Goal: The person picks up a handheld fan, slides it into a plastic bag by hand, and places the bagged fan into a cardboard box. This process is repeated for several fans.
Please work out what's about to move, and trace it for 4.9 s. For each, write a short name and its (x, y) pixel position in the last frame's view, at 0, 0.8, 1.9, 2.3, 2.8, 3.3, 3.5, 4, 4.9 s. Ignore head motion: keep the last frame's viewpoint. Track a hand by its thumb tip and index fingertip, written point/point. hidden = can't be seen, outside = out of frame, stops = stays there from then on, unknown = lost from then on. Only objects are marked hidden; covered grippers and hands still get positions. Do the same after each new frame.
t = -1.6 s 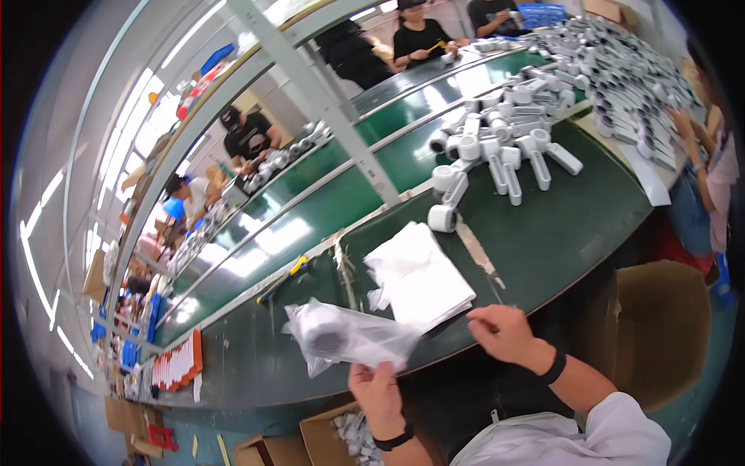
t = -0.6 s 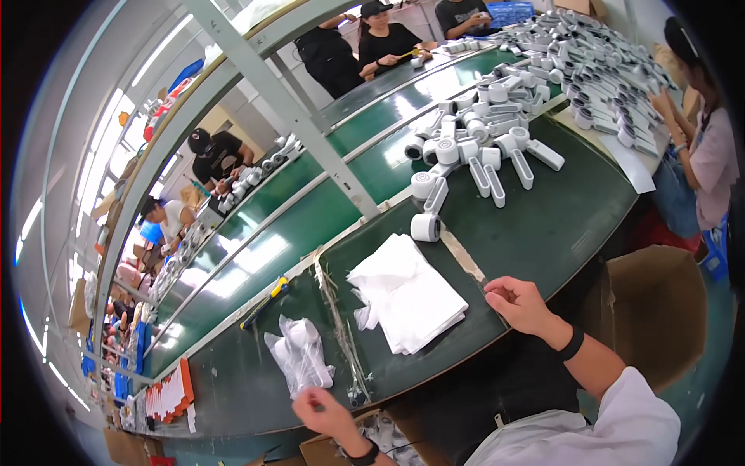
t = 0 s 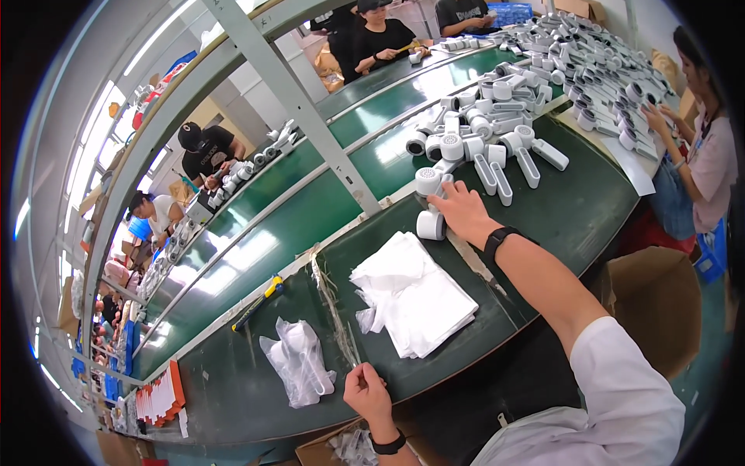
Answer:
white handheld fan: (435, 214) (490, 278) (484, 288) (487, 281) (497, 281) (515, 313) (510, 345) (482, 320) (467, 315)
clear plastic bag: hidden hidden (450, 322) (443, 325) (447, 321) (459, 313) (471, 304) (464, 310) (464, 308)
left hand: (366, 364)/(368, 365) (440, 320)/(430, 315) (452, 322)/(452, 316) (421, 321)/(430, 320) (423, 317)/(423, 312) (449, 311)/(446, 306) (458, 310)/(455, 304) (477, 326)/(476, 321) (475, 345)/(468, 324)
right hand: (450, 213)/(434, 199) (489, 287)/(487, 271) (466, 328)/(475, 296) (474, 313)/(484, 291) (479, 313)/(490, 291) (521, 338)/(516, 302) (527, 354)/(508, 301) (491, 338)/(479, 303) (489, 311)/(488, 296)

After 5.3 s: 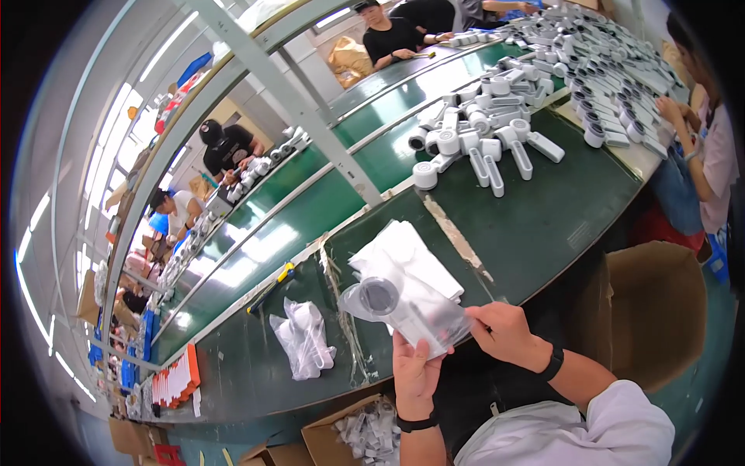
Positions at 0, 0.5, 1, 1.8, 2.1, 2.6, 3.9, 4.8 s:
white handheld fan: (396, 312) (268, 374) (284, 351) stops
clear plastic bag: (402, 312) (266, 372) (283, 350) stops
white handheld fan: (492, 165) (492, 165) (492, 165) (493, 164) (501, 163) (487, 251) (481, 256) (475, 254)
left hand: (421, 340)/(409, 315) (275, 395)/(263, 389) (288, 372)/(272, 372) (371, 342)/(368, 339) (372, 339)/(370, 336) (433, 303)/(425, 297) (412, 304)/(420, 303) (425, 302)/(420, 293)
right hand: (474, 320)/(470, 312) (465, 308)/(465, 302) (472, 308)/(472, 305) (490, 189)/(507, 174) (514, 181)/(511, 179) (484, 299)/(478, 277) (466, 297)/(471, 281) (475, 289)/(480, 267)

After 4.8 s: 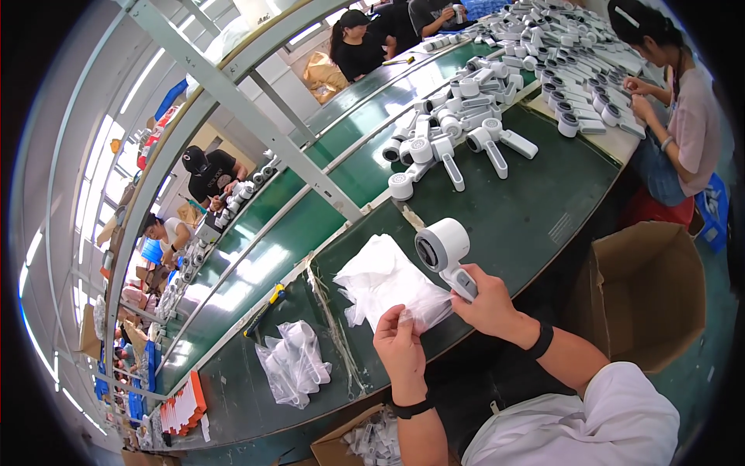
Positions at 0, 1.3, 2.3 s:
white handheld fan: (451, 261) (446, 303) (388, 328)
clear plastic bag: (424, 306) (427, 297) (398, 321)
left hand: (408, 312)/(403, 303) (433, 314)/(426, 310) (416, 353)/(410, 332)
right hand: (456, 294)/(459, 272) (460, 326)/(451, 293) (444, 318)/(444, 307)

